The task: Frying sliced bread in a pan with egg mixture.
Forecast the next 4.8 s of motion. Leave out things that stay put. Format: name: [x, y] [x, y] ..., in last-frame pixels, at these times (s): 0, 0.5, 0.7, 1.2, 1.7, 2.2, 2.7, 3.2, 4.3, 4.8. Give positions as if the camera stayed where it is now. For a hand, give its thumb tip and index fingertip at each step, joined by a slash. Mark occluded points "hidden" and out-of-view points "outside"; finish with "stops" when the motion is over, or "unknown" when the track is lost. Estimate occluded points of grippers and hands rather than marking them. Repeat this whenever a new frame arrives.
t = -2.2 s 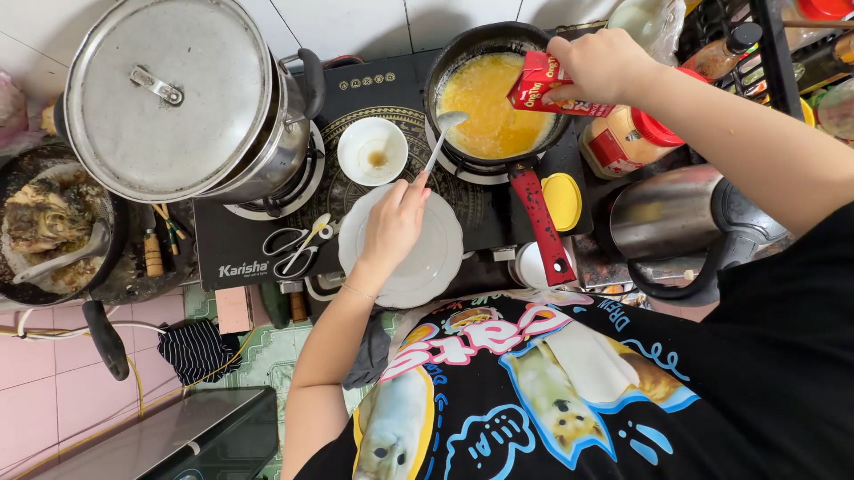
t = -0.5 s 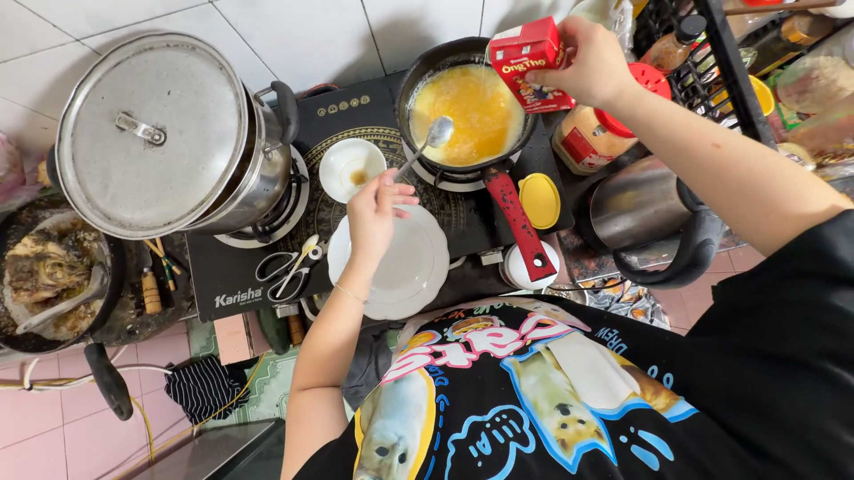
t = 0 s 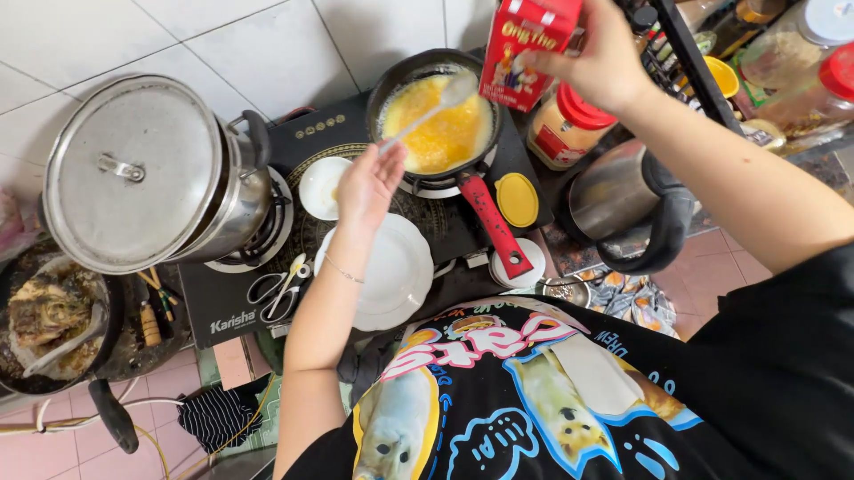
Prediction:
red condensed milk carton: [528, 51] [751, 216] [813, 263] [733, 248] stops
metal spoon: [430, 112] [419, 173] [443, 159] [454, 170] [449, 178] [444, 163] [455, 160] [456, 174] [453, 176] [450, 160]
left hand: [370, 149]/[388, 143] [406, 211]/[407, 194] [432, 210]/[431, 192] [439, 211]/[440, 192] [435, 210]/[435, 198] [436, 206]/[436, 188] [439, 207]/[438, 192] [440, 208]/[438, 196] [430, 188]/[431, 186] [446, 187]/[441, 188]

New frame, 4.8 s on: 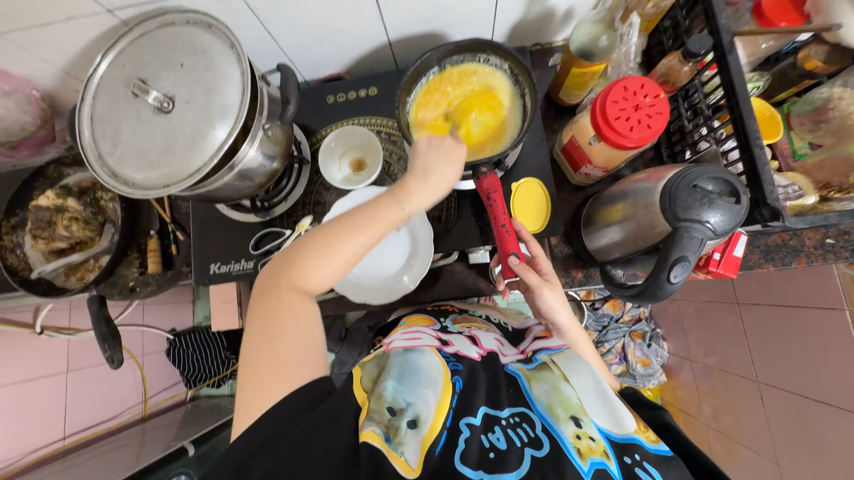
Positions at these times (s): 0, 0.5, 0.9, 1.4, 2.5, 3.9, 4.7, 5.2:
metal spoon: [455, 128] [464, 135] [467, 115] [478, 127] [434, 101] [426, 143] [386, 170] [330, 233]
left hand: [446, 155]/[442, 156] [456, 156]/[452, 158] [459, 141]/[457, 144] [465, 138]/[463, 143] [399, 125]/[399, 122] [402, 197]/[406, 180] [354, 218]/[370, 216] [302, 273]/[300, 278]
right hand: [510, 261]/[512, 222] [509, 262]/[510, 223] [508, 263]/[509, 222] [507, 263]/[507, 224] [509, 262]/[511, 221] [506, 264]/[510, 228] [531, 256]/[510, 240] [520, 276]/[511, 283]

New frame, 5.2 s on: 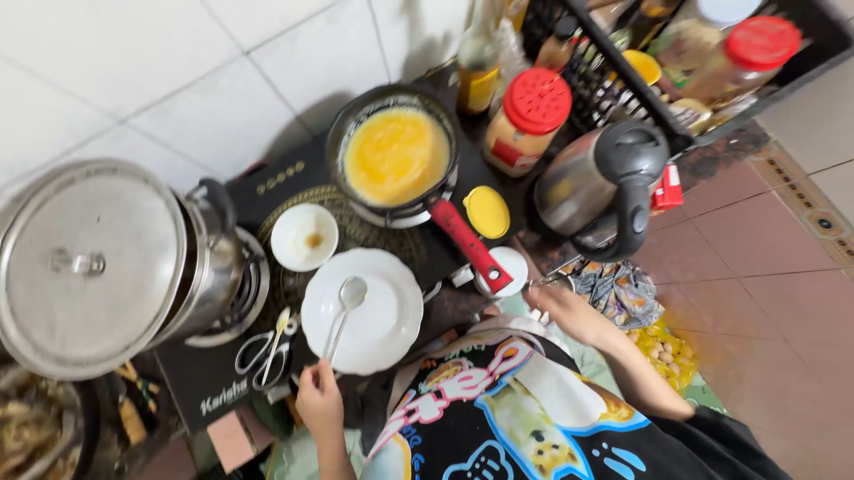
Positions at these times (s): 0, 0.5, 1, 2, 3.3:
bunch of baguette slices: hidden outside outside outside [396, 120]
right hand: [538, 296]/[531, 304] outside outside outside [408, 70]/[399, 90]

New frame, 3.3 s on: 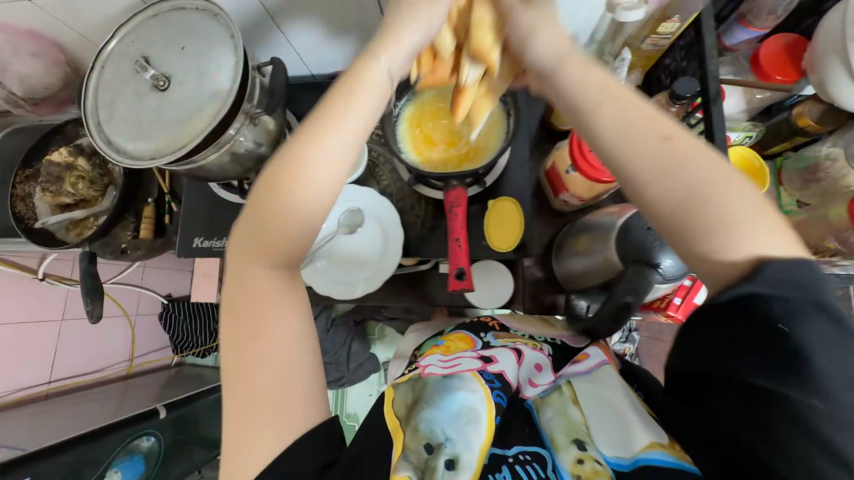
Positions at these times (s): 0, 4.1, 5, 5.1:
metal spoon: [334, 235] [374, 166] [477, 108] [475, 110]
bunch of baguette slices: [464, 56] [453, 82] stops
bunch of baguette slices: hidden [735, 90] [528, 74] [515, 77]
left hand: outside/[456, 9] [339, 205]/[348, 189] [442, 129]/[460, 113] [442, 131]/[460, 113]
right hand: outside/[472, 12] [709, 97]/[734, 55] [510, 82]/[536, 40] [493, 78]/[524, 42]

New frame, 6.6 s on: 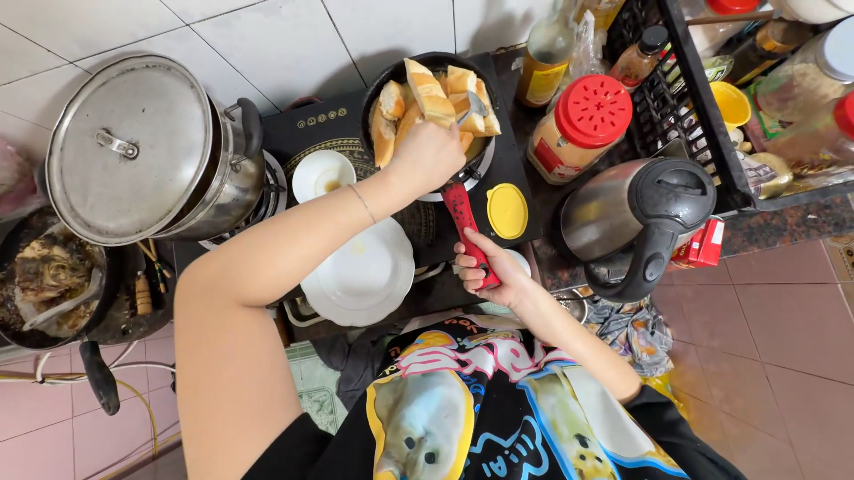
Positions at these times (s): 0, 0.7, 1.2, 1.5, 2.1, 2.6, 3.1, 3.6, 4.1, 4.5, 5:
metal spoon: [468, 113] [477, 133] [459, 96] [466, 128] [463, 123] [466, 141] [424, 120] [427, 117] [367, 141] [376, 154] [386, 169]
left hand: [443, 154]/[450, 126] [454, 162]/[452, 150] [443, 140]/[444, 115] [466, 184]/[463, 152] [450, 159]/[448, 148] [450, 168]/[450, 160] [408, 169]/[409, 138] [410, 152]/[410, 155] [357, 183]/[359, 172] [380, 179]/[381, 180] [384, 196]/[384, 193]

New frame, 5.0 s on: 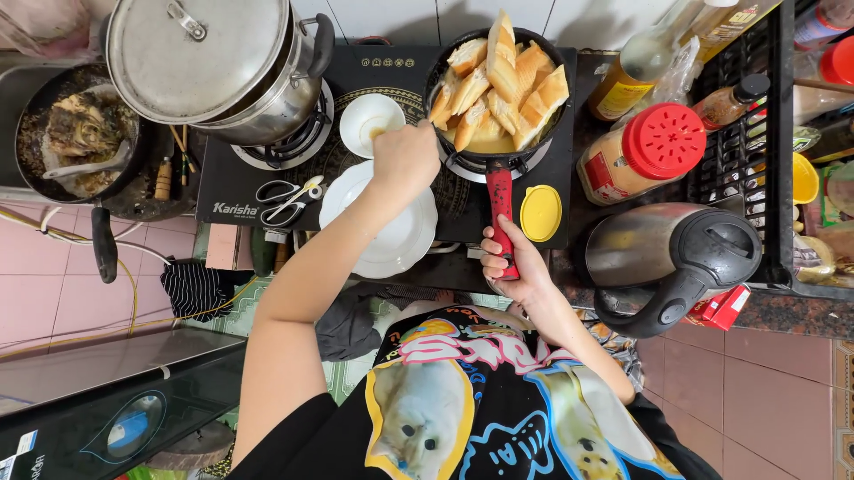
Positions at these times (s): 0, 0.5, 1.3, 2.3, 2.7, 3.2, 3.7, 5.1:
metal spoon: [431, 121] [432, 114] [451, 57] [437, 77] [375, 205] [381, 217] stops
pair of wooden chopsticks: [183, 144] [183, 144] [183, 144] [183, 144] [183, 144] [183, 144] [183, 144] [156, 95]
left hand: [421, 149]/[421, 145] [416, 148]/[419, 135] [431, 105]/[439, 74] [408, 116]/[420, 91] [347, 231]/[353, 230] [314, 241]/[299, 234] [186, 166]/[182, 161] [190, 123]/[187, 122]
right hand: [504, 218]/[495, 235] [506, 218]/[497, 234] [507, 219]/[497, 235] [507, 214]/[497, 229] [521, 214]/[502, 225] [554, 220]/[517, 227] [544, 238]/[521, 245] [481, 274]/[467, 279]

